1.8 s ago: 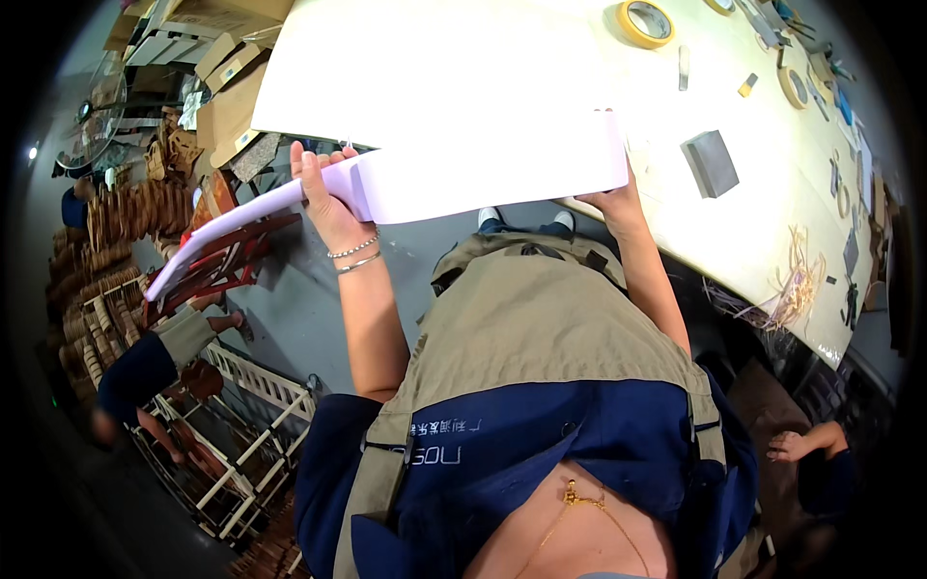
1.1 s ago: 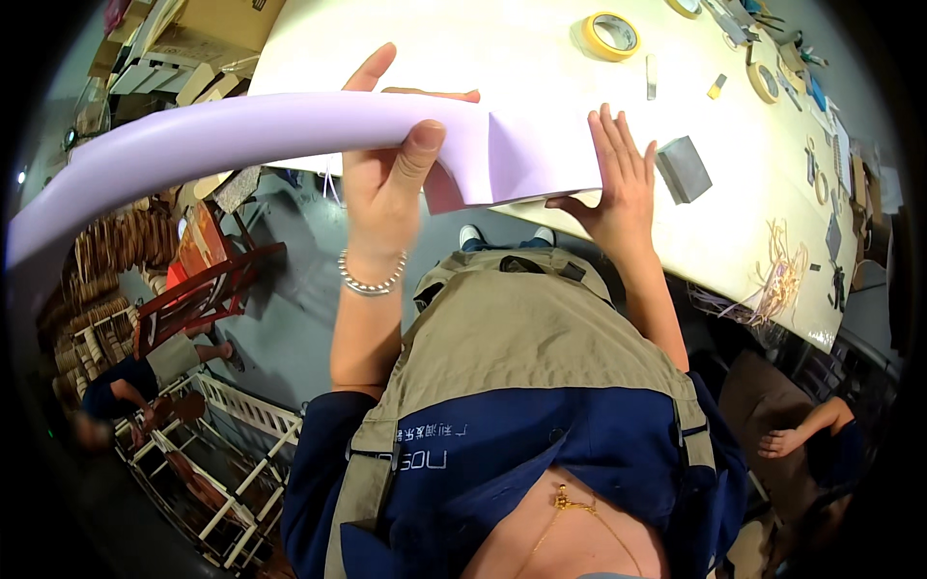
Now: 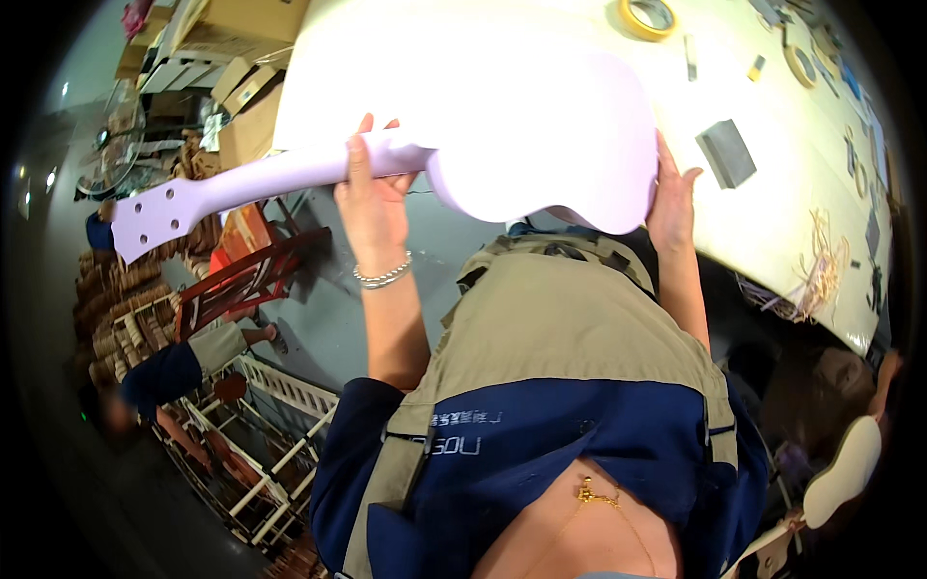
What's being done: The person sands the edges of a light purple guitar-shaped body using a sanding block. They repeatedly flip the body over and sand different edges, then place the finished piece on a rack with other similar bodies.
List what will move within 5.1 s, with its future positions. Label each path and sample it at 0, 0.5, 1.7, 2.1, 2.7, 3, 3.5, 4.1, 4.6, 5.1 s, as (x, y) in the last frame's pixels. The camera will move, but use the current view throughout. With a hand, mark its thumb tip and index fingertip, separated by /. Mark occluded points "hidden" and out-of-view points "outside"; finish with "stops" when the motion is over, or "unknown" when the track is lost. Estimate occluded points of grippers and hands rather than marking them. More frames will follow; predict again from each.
light purple ukulele: (471, 152) (507, 160) (513, 123) (291, 175) (308, 165) (450, 54) (487, 59) (536, 38) (544, 33) (534, 25)
long purple masking tape strip: hidden hidden hidden hidden hidden hidden outside (450, 204) (316, 140) hidden
left hand: (348, 139)/(368, 120) (404, 165)/(432, 122) (365, 153)/(379, 94) (290, 131)/(267, 119) (310, 117)/(231, 66) outside outside (385, 286)/(380, 290) (193, 269)/(198, 264) unknown
right hand: (705, 164)/(651, 131) (670, 202)/(674, 164) (693, 165)/(647, 153) (655, 144)/(595, 155) (547, 160)/(549, 78) (440, 99)/outside (455, 69)/outside outside outside outside

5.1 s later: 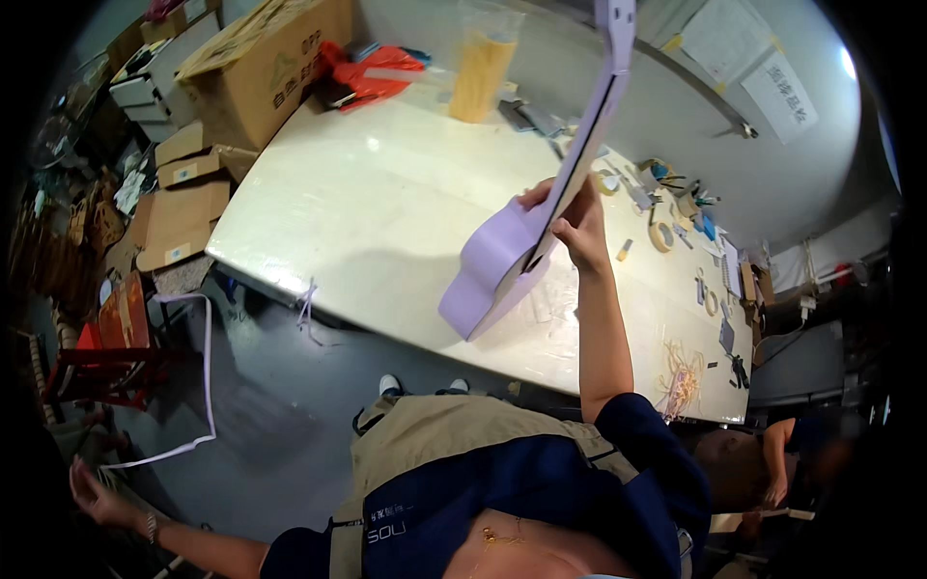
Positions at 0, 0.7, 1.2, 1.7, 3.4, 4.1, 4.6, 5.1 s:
light purple ukulele: (521, 239) (506, 330) (494, 347) (497, 348) (505, 332) stops
thin metal scraper blade: (578, 251) (578, 251) (578, 251) (583, 256) (515, 307) stops
right hand: (546, 217)/(562, 160) (479, 296)/(472, 257) (489, 293)/(481, 283) (581, 259)/(582, 253) (529, 309)/(529, 308) (532, 308)/(525, 305) (530, 309)/(533, 308) (528, 310)/(535, 311)

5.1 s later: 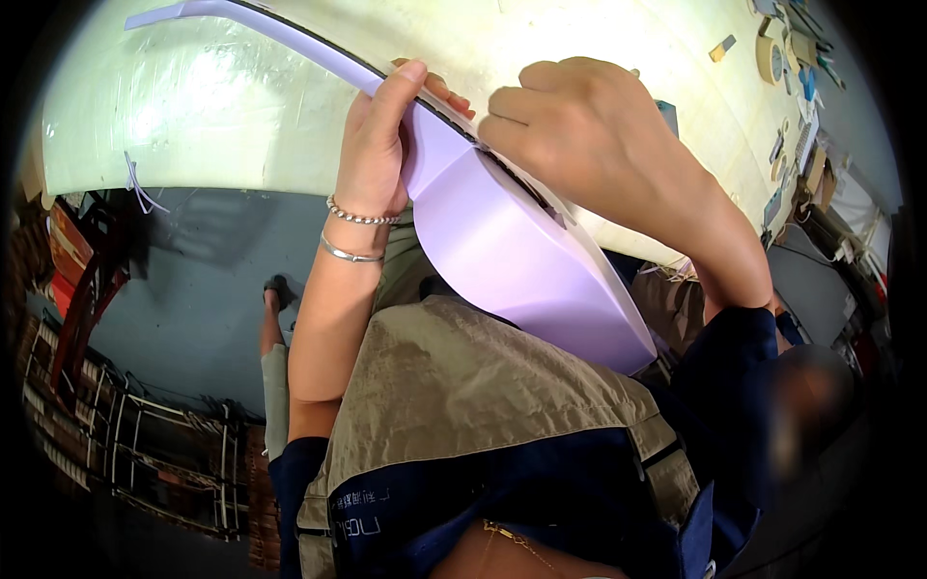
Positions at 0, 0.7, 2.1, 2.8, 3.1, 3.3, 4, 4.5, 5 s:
gray sanding block: (668, 116) (668, 116) (668, 116) (668, 116) (668, 116) (668, 116) (668, 116) (668, 116) (650, 136)
thin metal scraper blade: (485, 146) (482, 138) (515, 168) (605, 82) (627, 88) (650, 57) (545, 93) (584, 121) outside
left hand: (410, 58)/(436, 82) (413, 60)/(436, 85) (406, 63)/(427, 82) (472, 124)/(430, 66) (474, 139)/(430, 65) (463, 116)/(428, 67) (364, 82)/(440, 61) (368, 82)/(434, 59) (411, 85)/(418, 62)
right hand: (524, 136)/(541, 142) (531, 135)/(533, 133) (559, 167)/(559, 165) (574, 88)/(564, 70) (604, 38)/(572, 16) (605, 8)/outside (499, 112)/(461, 99) (523, 122)/(507, 116) (631, 148)/(671, 94)

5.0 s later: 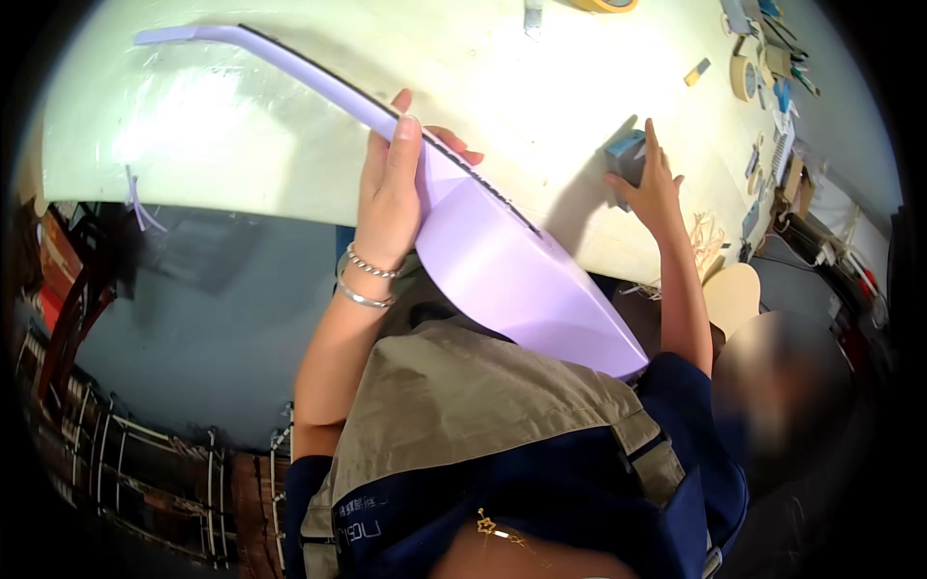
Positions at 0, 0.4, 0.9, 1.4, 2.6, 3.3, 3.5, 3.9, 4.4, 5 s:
light purple ukulele: (463, 214) (455, 212) (459, 213) (469, 212) (465, 210) (471, 215) (465, 211) hidden (271, 50) (288, 57)
gray sanding block: (627, 162) (527, 151) (481, 137) (432, 98) (312, 33) (334, 36) outside (756, 70) (559, 182) (518, 152)
left hand: (407, 120)/(411, 97) (352, 119)/(409, 97) (352, 119)/(414, 93) (374, 121)/(446, 117) (377, 125)/(438, 104) (391, 123)/(445, 108) (430, 113)/(423, 85) unknown
right hand: (610, 174)/(646, 120) (517, 137)/(497, 84) (457, 113)/(454, 76) (363, 44)/(395, 35) (288, 12)/(335, 1) (302, 7)/outside outside (790, 34)/(732, 1) (550, 159)/(550, 123) (493, 144)/(507, 98)

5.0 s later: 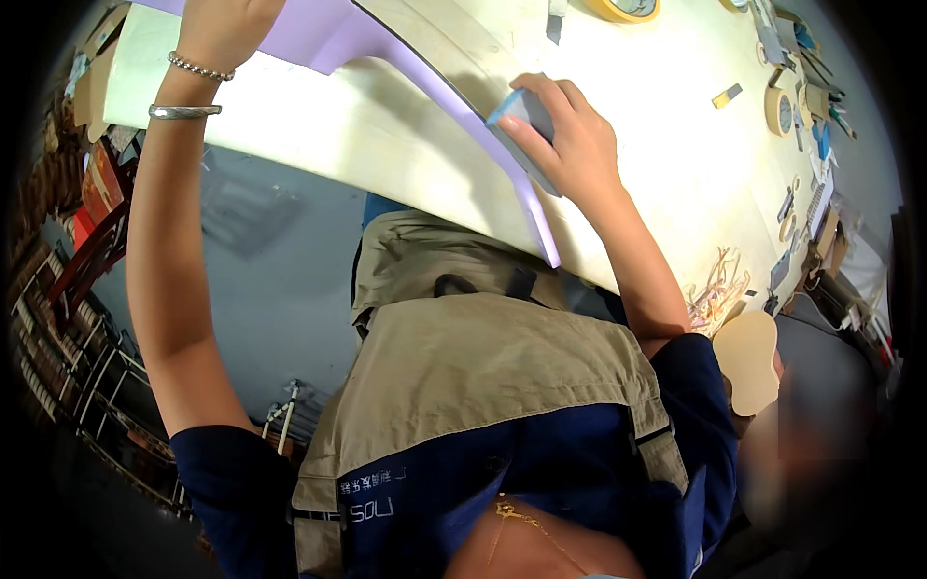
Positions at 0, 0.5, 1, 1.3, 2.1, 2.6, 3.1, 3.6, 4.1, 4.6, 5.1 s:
light purple ukulele: (333, 32) (319, 29) (311, 26) (312, 21) (321, 45) (318, 39) (310, 46) (311, 45) (312, 47) (314, 45) (315, 39)
gray sanding block: (524, 138) (438, 44) (495, 95) (640, 165) (632, 159) stops
thin metal scraper blade: (556, 20) (556, 20) (556, 20) (556, 20) (515, 70) (506, 56) (372, 17) (362, 14) (367, 13) (428, 6) (397, 27)
left hand: outside outside outside outside (396, 91)/(416, 81) (407, 33)/(415, 54) (403, 44)/(423, 50) (407, 41)/(428, 49) (413, 35)/(426, 47) (403, 35)/(419, 52) (330, 46)/(410, 42)
right hand: (504, 130)/(525, 93) (387, 10)/outside (450, 72)/(479, 50) (647, 134)/(636, 114) (498, 82)/(521, 42) (476, 74)/(473, 64) (416, 22)/(398, 8) (413, 18)/(411, 10) (409, 9)/(410, 1) (454, 19)/(436, 11) (425, 25)/(435, 29)

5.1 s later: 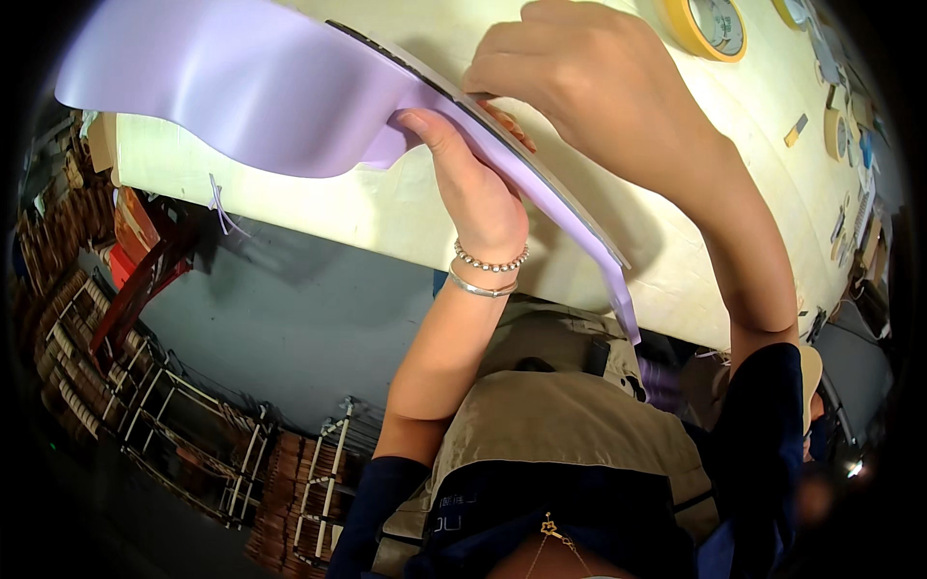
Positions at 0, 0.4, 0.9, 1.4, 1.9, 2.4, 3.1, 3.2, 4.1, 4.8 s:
light purple ukulele: (362, 104) (370, 102) (378, 103) (378, 101) (378, 105) (390, 113) (405, 114) stops
thin metal scraper blade: (481, 97) (342, 127) (382, 158) (375, 139) (471, 160) (540, 191) (622, 256) (620, 249) (623, 247) (630, 264)
left hand: (387, 119)/(484, 99) (392, 119)/(488, 105) (402, 116)/(491, 109) (406, 111)/(492, 105) (406, 109)/(495, 106) (443, 89)/(490, 101) (454, 76)/(479, 102) (450, 76)/(477, 102) stops
right hand: (518, 95)/(531, 99) (483, 80)/(501, 77) (512, 94)/(531, 95) (506, 82)/(520, 83) (552, 117)/(554, 118) (576, 145)/(580, 146) (640, 237)/(644, 241) (633, 222)/(637, 227) (627, 220)/(626, 226) (644, 248)/(641, 251)

